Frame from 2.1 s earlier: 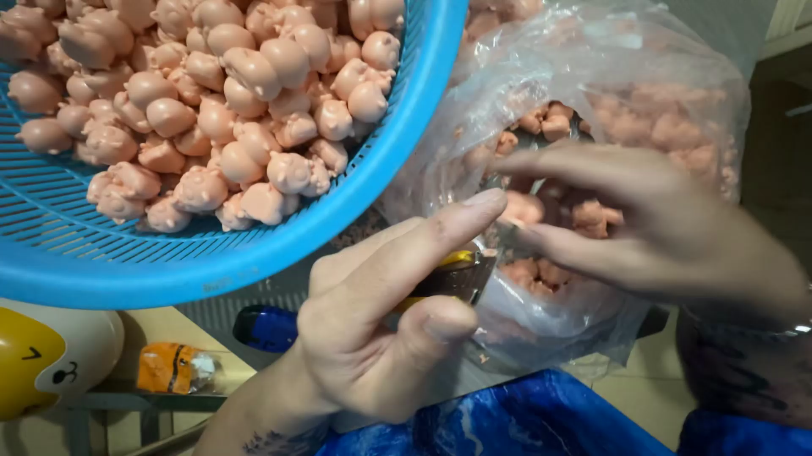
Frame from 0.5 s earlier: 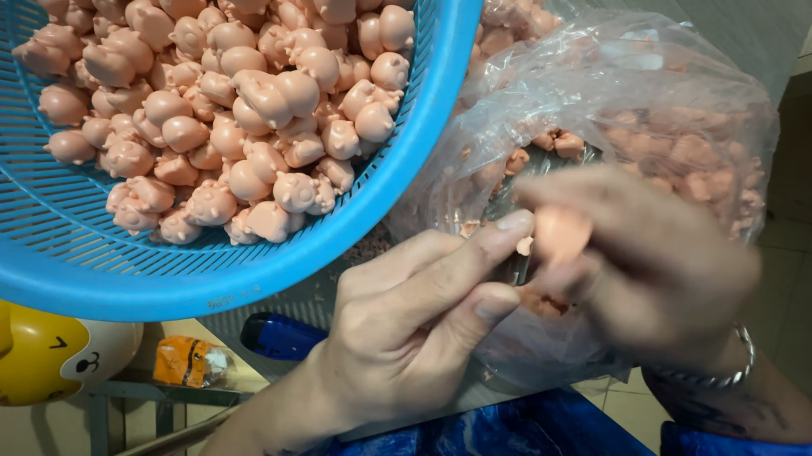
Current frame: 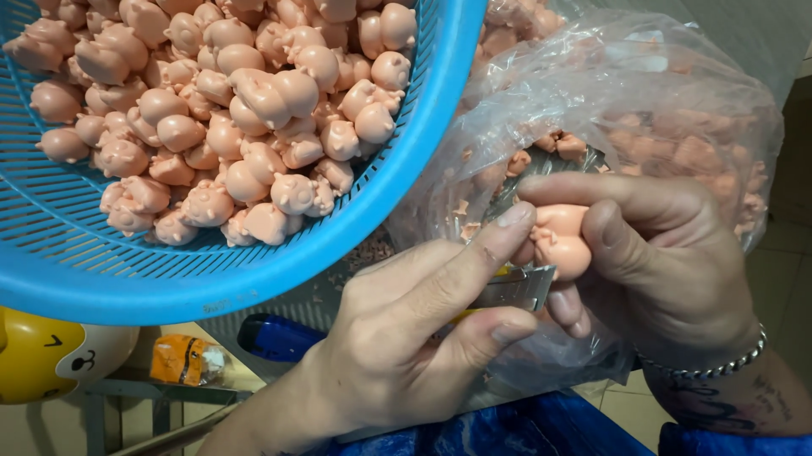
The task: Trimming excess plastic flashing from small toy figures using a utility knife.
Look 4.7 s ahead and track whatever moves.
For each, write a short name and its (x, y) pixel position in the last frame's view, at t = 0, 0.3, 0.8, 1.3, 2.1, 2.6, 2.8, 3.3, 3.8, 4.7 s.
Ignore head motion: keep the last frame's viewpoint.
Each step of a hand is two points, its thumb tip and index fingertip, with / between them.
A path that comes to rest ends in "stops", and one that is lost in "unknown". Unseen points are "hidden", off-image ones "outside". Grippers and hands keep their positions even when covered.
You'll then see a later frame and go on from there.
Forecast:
yellow utility knife: (510, 290) (509, 291) (510, 291) (511, 301) (447, 339) (476, 324) (483, 286) (481, 263) (497, 272) (507, 278)
peach toy figure: (558, 241) (559, 248) (558, 252) (554, 269) hidden hidden hidden hidden hidden hidden
peach toy figure: hidden hidden hidden hidden hidden hidden (569, 197) (537, 211) (558, 229) (564, 225)
peach toy figure: hidden hidden hidden hidden hidden hidden hidden (608, 214) (607, 251) (632, 251)
left hand: (532, 321)/(530, 220) (525, 328)/(519, 228) (527, 326)/(518, 227) (515, 334)/(521, 252) (457, 378)/(476, 241) (488, 360)/(502, 238) (500, 317)/(505, 213) (498, 294)/(494, 204) (508, 305)/(499, 218) (525, 312)/(508, 211)
right hand: (608, 217)/(536, 191) (599, 231)/(538, 198) (601, 237)/(537, 202) (575, 267)/(529, 225) (587, 204)/(564, 167) (558, 250)/(580, 239) (553, 232)/(531, 180) (589, 237)/(574, 212) (551, 278)/(546, 197) (605, 244)/(572, 174)

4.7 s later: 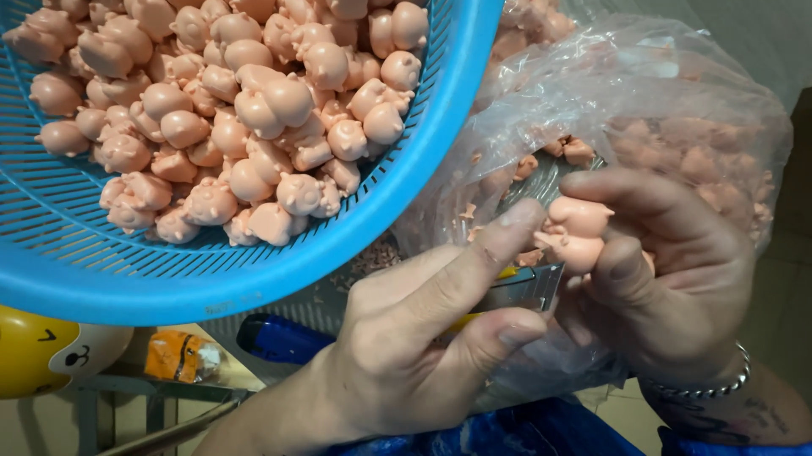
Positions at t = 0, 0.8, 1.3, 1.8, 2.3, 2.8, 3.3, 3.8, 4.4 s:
yellow utility knife: (520, 289) (528, 301) (529, 302) (518, 304) (508, 306) (447, 331) (469, 299) (481, 282) (491, 288)
peach toy figure: (575, 234) (577, 260) (575, 266) (568, 259) (561, 264) (328, 10) hidden hidden hidden
peach toy figure: (644, 263) hidden hidden hidden hidden (593, 119) (574, 221) (546, 202) (557, 238)
left hand: (537, 324)/(523, 220) (544, 337)/(537, 226) (535, 336)/(546, 228) (525, 342)/(535, 230) (511, 339)/(526, 236) (425, 370)/(492, 280) (485, 334)/(488, 231) (494, 318)/(490, 214) (499, 328)/(494, 225)
right hand: (618, 256)/(584, 182) (613, 281)/(583, 210) (600, 289)/(588, 220) (601, 276)/(570, 208) (593, 280)/(564, 207) (590, 199)/(546, 105) (598, 231)/(549, 197) (573, 265)/(589, 213) (565, 288)/(598, 206)

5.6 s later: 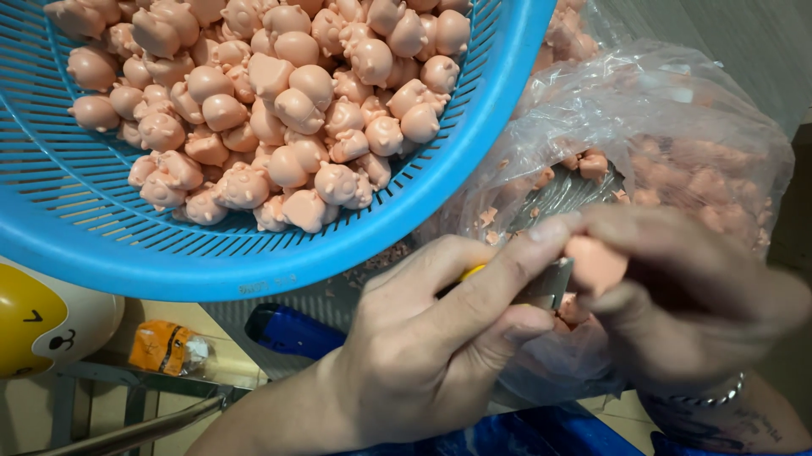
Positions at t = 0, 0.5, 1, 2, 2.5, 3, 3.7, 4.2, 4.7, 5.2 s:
yellow utility knife: (538, 284) (551, 301) (551, 294) (548, 303) (451, 358) (511, 274) (515, 258) (508, 238) (491, 306) (497, 313)
peach toy figure: (594, 265) (597, 253) (595, 259) (585, 264) (299, 19) (310, 92) stops
handful of peach toy figures: hidden hidden hidden hidden hidden hidden hidden (584, 209) (624, 295) (629, 272)
clear plastic bag of toy figures: (612, 209) (612, 209) (612, 209) (612, 209) (612, 209) (601, 254) (624, 249) (627, 246) (612, 219) (612, 219)
left hand: (545, 320)/(549, 234) (551, 332)/(560, 233) (553, 323)/(564, 239) (542, 340)/(560, 237) (438, 405)/(488, 250) (517, 288)/(507, 190) (521, 277)/(503, 200) (500, 260)/(501, 197) (556, 317)/(551, 234) (545, 351)/(546, 219)
right hand: (591, 298)/(603, 217) (644, 252)/(593, 198) (639, 256)/(583, 208) (625, 253)/(572, 208) (606, 213)/(552, 180) (531, 146)/(602, 156) (515, 250)/(517, 190) (553, 227)/(540, 210) (578, 264)/(523, 257) (564, 303)/(552, 234)

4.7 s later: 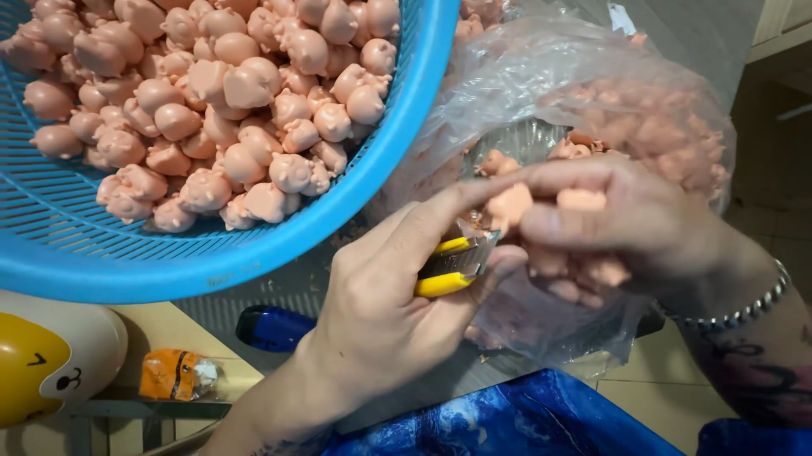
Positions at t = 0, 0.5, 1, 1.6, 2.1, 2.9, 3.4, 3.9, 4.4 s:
yellow utility knife: (452, 263) (450, 262) (490, 240) (479, 236) (509, 259) (511, 269) (501, 273) (471, 255) (391, 275)
peach toy figure: (509, 206) (515, 216) (534, 220) (540, 209) (558, 234) (554, 249) (543, 251) (545, 236) (451, 116)
handful of peach toy figures: (584, 241) (586, 219) (603, 240) (608, 220) (604, 236) (607, 237) (604, 239) (610, 229) (532, 172)
left hand: (515, 266)/(495, 184) (496, 289)/(485, 168) (497, 265)/(491, 175) (496, 258)/(466, 152) (511, 283)/(512, 183) (513, 293)/(520, 192) (504, 293)/(515, 201) (460, 276)/(486, 171) (379, 299)/(442, 189)
right hand: (535, 217)/(488, 222) (532, 260)/(512, 195) (541, 258)/(549, 201) (553, 244)/(535, 196) (590, 223)/(528, 228) (586, 240)/(528, 227) (577, 254)/(518, 226) (581, 234)/(530, 229) (488, 95)/(412, 81)

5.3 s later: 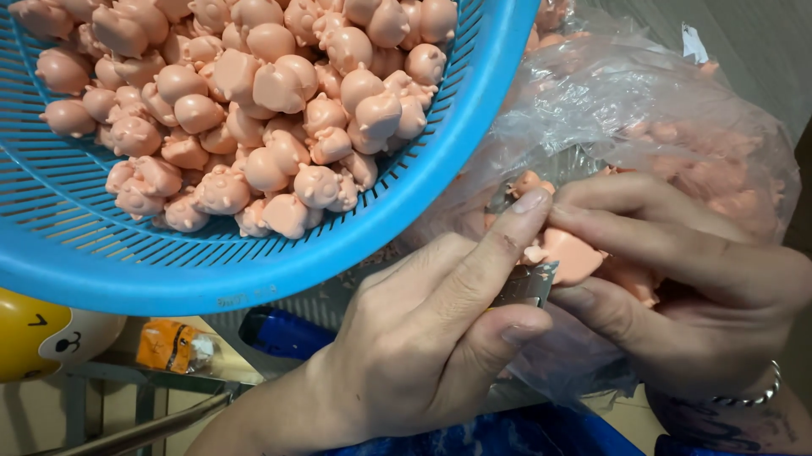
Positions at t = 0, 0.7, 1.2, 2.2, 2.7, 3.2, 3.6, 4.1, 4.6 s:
yellow utility knife: (523, 285) (523, 282) (522, 289) (530, 303) (520, 298) (455, 337) (502, 313) (522, 310) (522, 267)
peach toy figure: (568, 255) (566, 271) (569, 236) (574, 270) (577, 264) outside hidden hidden hidden
peach toy figure: hidden hidden hidden hidden hidden hidden (568, 198) (580, 207) (579, 227)
handful of peach toy figures: (632, 279) (631, 303) (634, 256) (649, 286) (658, 276) (649, 224) (607, 257) (601, 271) (578, 279)
left hand: (540, 317)/(530, 207) (537, 309)/(530, 227) (546, 324)/(529, 191) (545, 339)/(544, 214) (520, 331)/(533, 209) (451, 365)/(491, 215) (507, 346)/(538, 226) (540, 348)/(546, 226) (545, 296)/(529, 179)
right hand: (564, 305)/(565, 224) (565, 301)/(575, 240) (598, 291)/(577, 189) (592, 329)/(575, 222) (613, 314)/(568, 207) (640, 54)/(533, 98) (595, 231)/(531, 154) (596, 224)/(558, 181) (606, 255)/(584, 192)

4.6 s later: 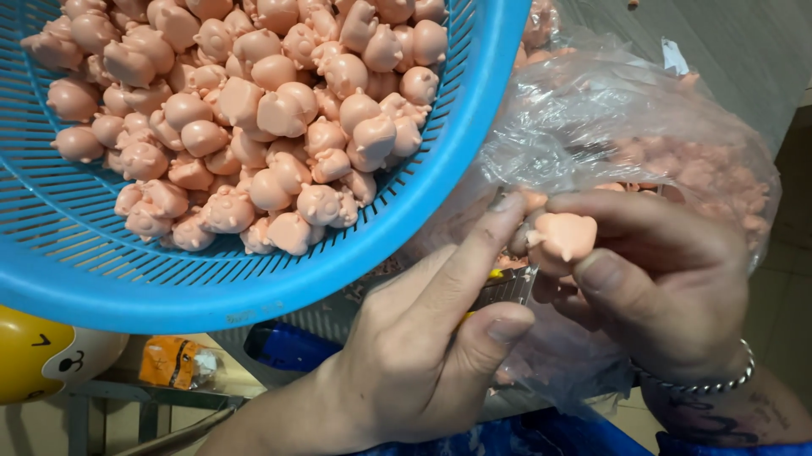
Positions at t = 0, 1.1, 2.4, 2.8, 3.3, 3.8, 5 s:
yellow utility knife: (502, 288) (494, 272) (524, 292) (517, 295) (525, 292) (467, 323) (468, 311)
peach toy figure: (562, 241) (557, 239) (565, 255) (560, 259) (558, 267) (542, 207) hidden
handful of peach toy figures: (563, 291) (571, 289) hidden hidden hidden (635, 253) (615, 286)
left hand: (524, 316)/(507, 203) (509, 301)/(499, 193) (547, 320)/(535, 219) (544, 325)/(535, 214) (531, 319)/(534, 227) (491, 354)/(490, 224) (510, 327)/(509, 257)
right hand: (588, 268)/(566, 207) (601, 250)/(568, 198) (561, 300)/(551, 207) (567, 299)/(561, 207) (561, 308)/(560, 222) (553, 258)/(545, 155) (618, 174)/(514, 208)

